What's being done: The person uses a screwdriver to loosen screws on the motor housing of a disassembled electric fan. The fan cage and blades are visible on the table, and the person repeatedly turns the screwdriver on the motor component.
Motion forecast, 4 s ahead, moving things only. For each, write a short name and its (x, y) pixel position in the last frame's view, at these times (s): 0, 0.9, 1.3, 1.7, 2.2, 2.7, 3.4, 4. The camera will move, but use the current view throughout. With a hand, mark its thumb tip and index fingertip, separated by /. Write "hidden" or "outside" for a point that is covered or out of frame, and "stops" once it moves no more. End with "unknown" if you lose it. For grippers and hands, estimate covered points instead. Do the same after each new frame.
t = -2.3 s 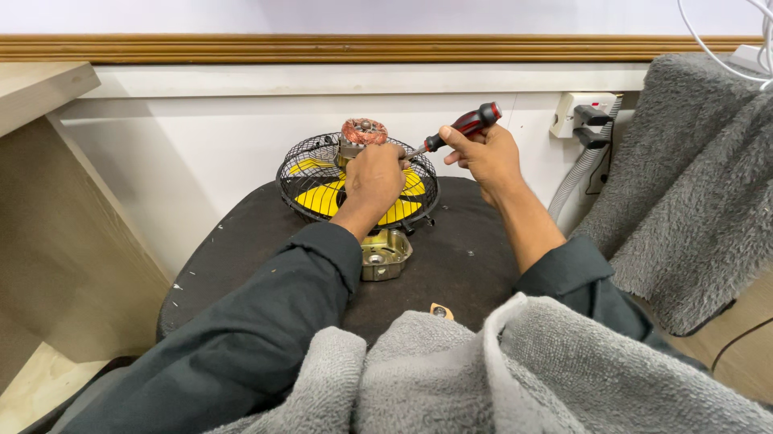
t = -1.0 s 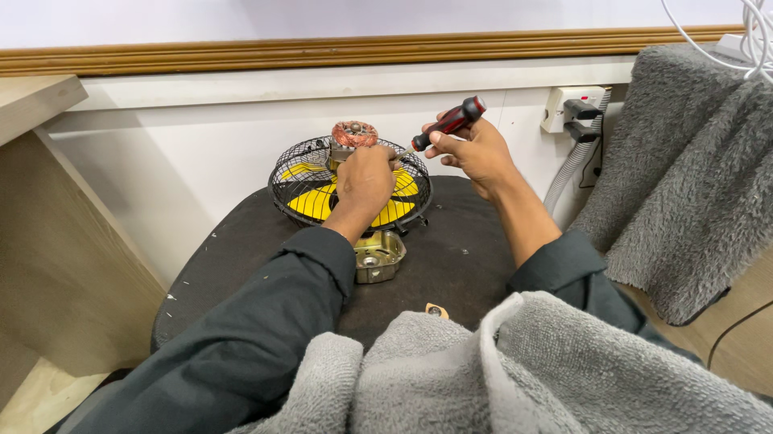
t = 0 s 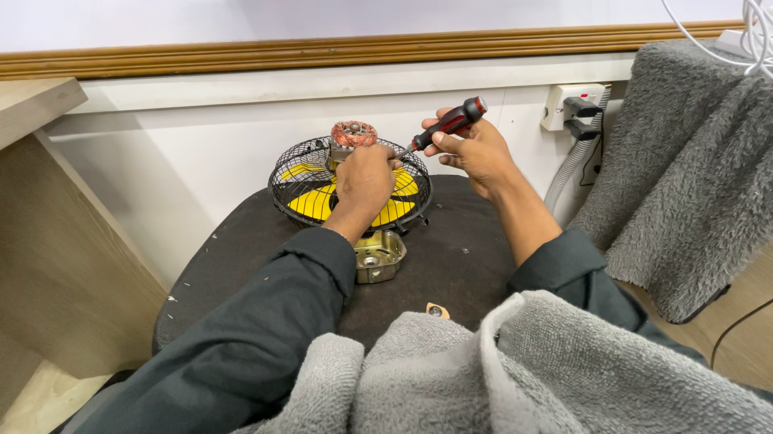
right hand: (433, 132)/(440, 117) (425, 129)/(438, 136) (430, 135)/(436, 122) (430, 113)/(427, 124) (433, 113)/(424, 129) (421, 122)/(429, 129) (417, 116)/(422, 132) (419, 124)/(426, 117)

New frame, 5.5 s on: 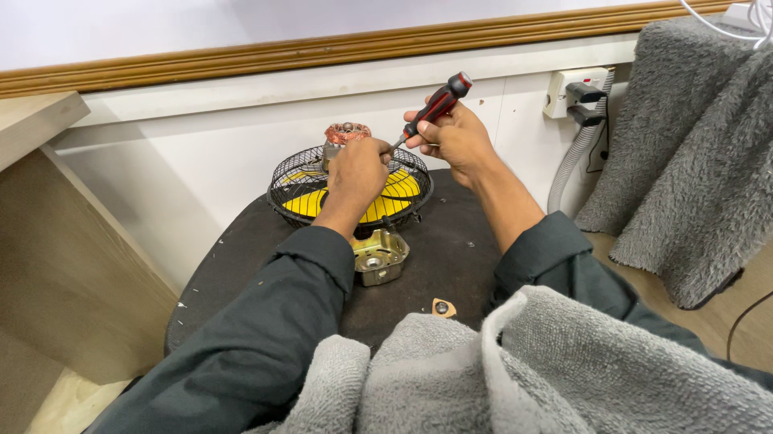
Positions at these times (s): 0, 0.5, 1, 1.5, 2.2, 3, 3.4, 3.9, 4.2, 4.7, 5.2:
right hand: (420, 121)/(426, 105) (413, 118)/(424, 110) (409, 115)/(420, 121) (416, 117)/(431, 121) (424, 123)/(431, 105) (421, 120)/(432, 130) (422, 120)/(430, 113) (424, 128)/(435, 100) (414, 124)/(432, 123) stops

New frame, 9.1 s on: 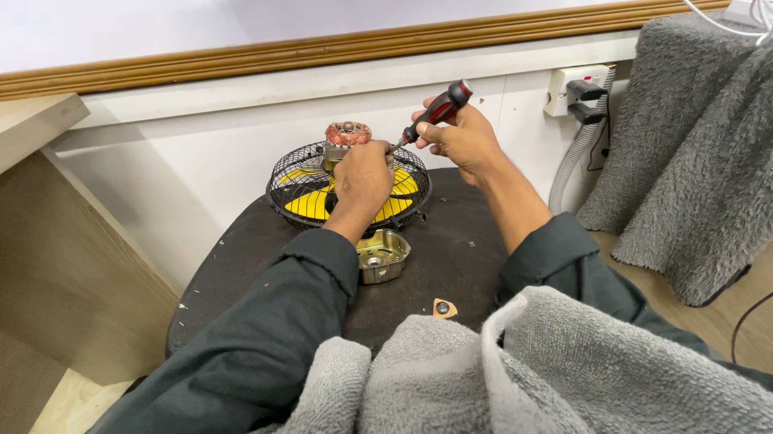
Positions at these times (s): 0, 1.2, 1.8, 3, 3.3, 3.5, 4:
right hand: (417, 122)/(427, 107) (418, 120)/(428, 128) (424, 123)/(427, 113) (417, 126)/(428, 134) (423, 122)/(425, 112) (417, 121)/(428, 128) (417, 120)/(430, 123)

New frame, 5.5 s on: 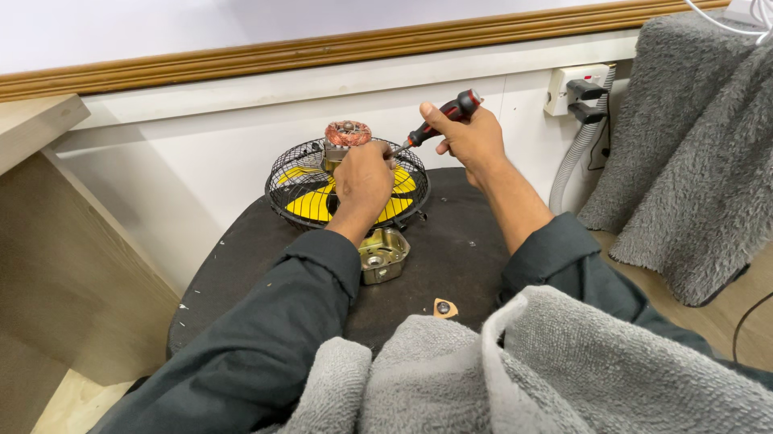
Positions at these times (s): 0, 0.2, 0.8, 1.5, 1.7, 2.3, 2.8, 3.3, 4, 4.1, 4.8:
right hand: (424, 111)/(436, 124) (429, 116)/(433, 104) (428, 114)/(435, 103) (421, 118)/(422, 111) (418, 118)/(430, 131) (418, 116)/(428, 125) (422, 115)/(433, 126) (421, 117)/(433, 125) (424, 117)/(433, 115) (425, 120)/(431, 102) (420, 112)/(428, 114)

